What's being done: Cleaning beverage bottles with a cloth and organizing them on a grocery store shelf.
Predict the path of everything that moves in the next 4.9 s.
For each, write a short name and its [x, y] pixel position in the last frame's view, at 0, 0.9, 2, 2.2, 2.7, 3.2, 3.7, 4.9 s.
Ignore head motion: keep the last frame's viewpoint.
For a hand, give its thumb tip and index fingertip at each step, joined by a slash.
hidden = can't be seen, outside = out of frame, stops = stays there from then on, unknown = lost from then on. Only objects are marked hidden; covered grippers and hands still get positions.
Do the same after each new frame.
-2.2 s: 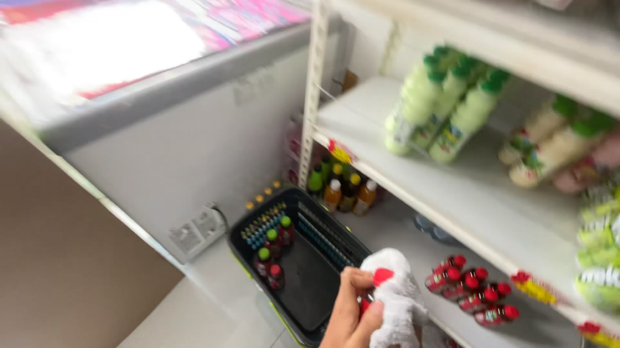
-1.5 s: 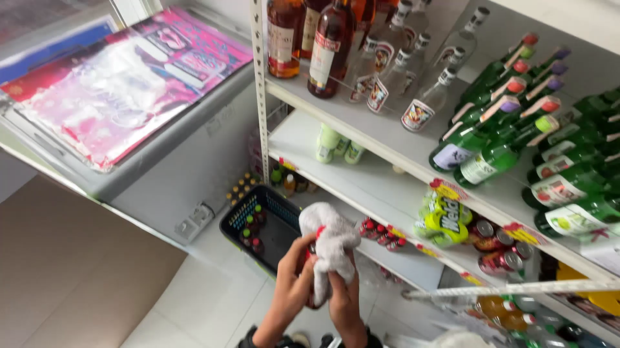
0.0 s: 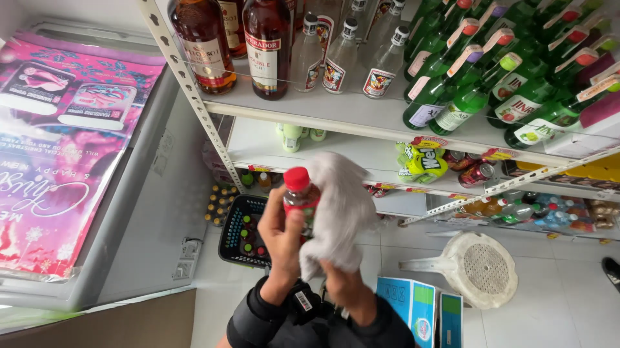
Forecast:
white cleaning cloth: [337, 213] [360, 208] [332, 191] [336, 188] [337, 182] [318, 254] [329, 256] [363, 205]
red-capped red tea bottle: [300, 205] [322, 220] [311, 235] [317, 235] [324, 231] [303, 206] [316, 212] [350, 203]
left hand: [302, 212]/[297, 188] [310, 214]/[315, 182] [322, 232]/[321, 205] [325, 228]/[312, 199] [333, 244]/[319, 209] [327, 218]/[287, 186] [337, 229]/[302, 191] [353, 208]/[347, 195]
right hand: [341, 231]/[332, 210] [346, 221]/[335, 202] [321, 206]/[323, 200] [335, 189]/[334, 183] [370, 171]/[351, 168] [337, 199]/[316, 194] [338, 196]/[329, 193] [353, 208]/[358, 196]

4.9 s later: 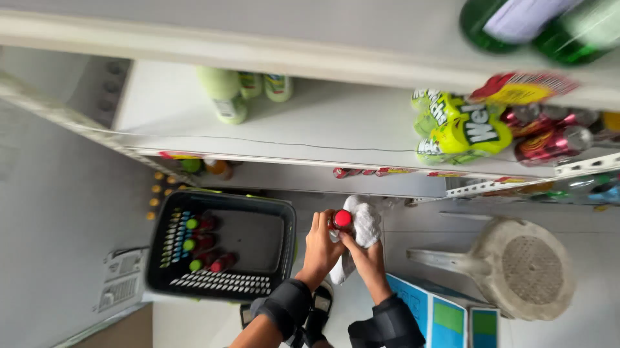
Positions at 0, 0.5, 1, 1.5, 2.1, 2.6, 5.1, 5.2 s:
white cleaning cloth: [361, 225] [359, 177] [357, 172] [350, 183] [366, 181] [342, 226] hidden [232, 315]
red-capped red tea bottle: [340, 222] [346, 173] hidden hidden hidden hidden hidden hidden
red-capped red tea bottle: [224, 262] [224, 262] [224, 262] [224, 262] [224, 262] [224, 262] [229, 315] outside
left hand: [345, 232]/[335, 210] [346, 179]/[342, 163] [356, 163]/[353, 150] [354, 153]/[352, 142] [379, 161]/[378, 151] [318, 209]/[327, 193] [233, 336]/[233, 281] outside/[220, 324]
right hand: [345, 230]/[354, 210] [351, 182]/[348, 175] [360, 167]/[357, 160] [361, 162]/[353, 161] [373, 178]/[372, 174] [340, 234]/[338, 226] unknown

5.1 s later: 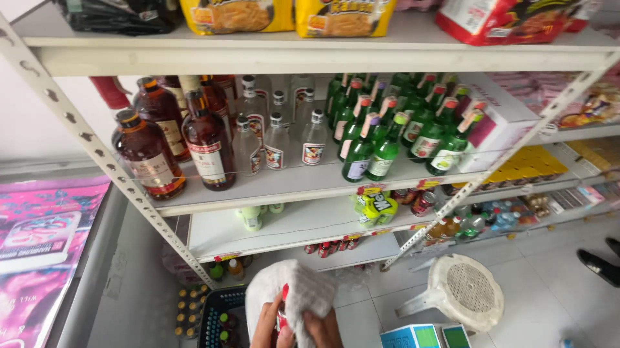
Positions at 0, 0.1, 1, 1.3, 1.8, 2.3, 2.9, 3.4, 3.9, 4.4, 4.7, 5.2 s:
white cleaning cloth: hidden [292, 287] [342, 323] [346, 290] [336, 279] [350, 302] [341, 294] [361, 279] [363, 276] [369, 286] [368, 286] [380, 294]
red-capped red tea bottle: [283, 314] [293, 314] [298, 318] [311, 305] [320, 307] [342, 301] [329, 299] [331, 302] [347, 313] [346, 307] [352, 316] [354, 307]
left hand: [288, 327]/[280, 296] [299, 323]/[288, 289] [280, 334]/[285, 293] [310, 321]/[298, 290] [310, 313]/[314, 279] [359, 313]/[319, 279] [328, 320]/[308, 273] [334, 305]/[313, 278] [329, 313]/[312, 295] [346, 322]/[318, 294] [341, 326]/[326, 303] [359, 307]/[342, 283]

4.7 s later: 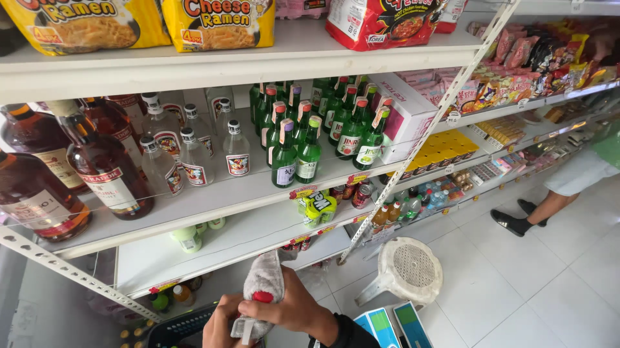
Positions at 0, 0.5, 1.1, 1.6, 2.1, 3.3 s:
white cleaning cloth: [263, 280] [291, 284] [316, 325] [298, 271] [288, 264] [215, 311]
red-capped red tea bottle: [258, 311] [265, 301] [292, 325] [284, 273] [276, 262] hidden
left hand: [257, 321]/[241, 303] [270, 301]/[254, 279] [306, 335]/[290, 311] [288, 267]/[277, 267] [279, 258]/[271, 256] [188, 317]/[177, 319]
right hand: [245, 309]/[249, 292] [278, 294]/[274, 284] outside/[300, 319] [291, 276]/[290, 271] [282, 269]/[279, 265] [198, 319]/[190, 309]

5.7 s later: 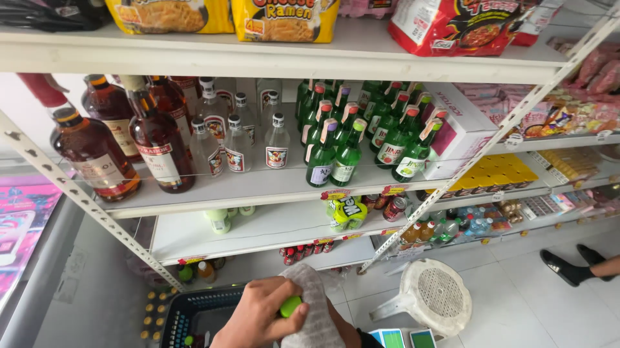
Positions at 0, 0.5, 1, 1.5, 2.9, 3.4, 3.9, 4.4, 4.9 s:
white cleaning cloth: [312, 307] [325, 296] [340, 283] [334, 272] [316, 269] [319, 268] [306, 301] [312, 315] [319, 279]
green-capped red tea bottle: [291, 317] [297, 309] [318, 257] [308, 266] [290, 256] [296, 257] [279, 259] [300, 280] [300, 289]
left hand: [303, 306]/[293, 298] [301, 293]/[297, 288] [326, 276]/[301, 237] [325, 281]/[298, 240] [285, 278]/[277, 234] [277, 273]/[290, 254] [259, 270]/[259, 240] [297, 293]/[283, 261] [312, 307]/[295, 283]

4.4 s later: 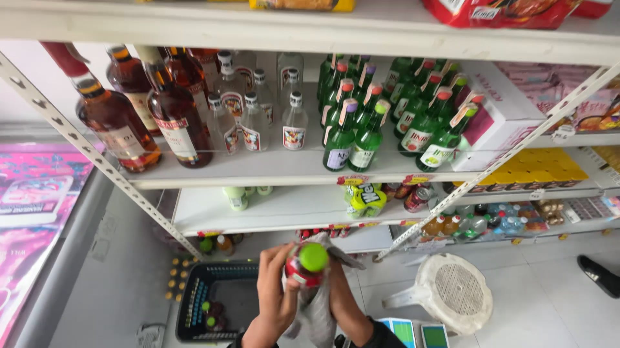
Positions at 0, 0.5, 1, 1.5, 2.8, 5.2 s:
white cleaning cloth: [320, 300] [332, 264] [335, 275] [346, 234] [345, 257] [256, 251]
green-capped red tea bottle: [306, 266] [310, 269] [327, 267] [336, 231] [326, 227] hidden
green-capped red tea bottle: [213, 308] [213, 308] [213, 308] [213, 308] [213, 308] [275, 268]
left hand: [301, 278]/[291, 244] [322, 291]/[306, 265] [334, 275]/[324, 263] [340, 248]/[333, 236] [335, 263]/[335, 253] [247, 290]/[242, 278]
right hand: [327, 256]/[312, 253] [340, 291]/[335, 284] [332, 276]/[337, 266] [339, 236]/[345, 230] [344, 262]/[343, 258] [298, 233]/[285, 228]

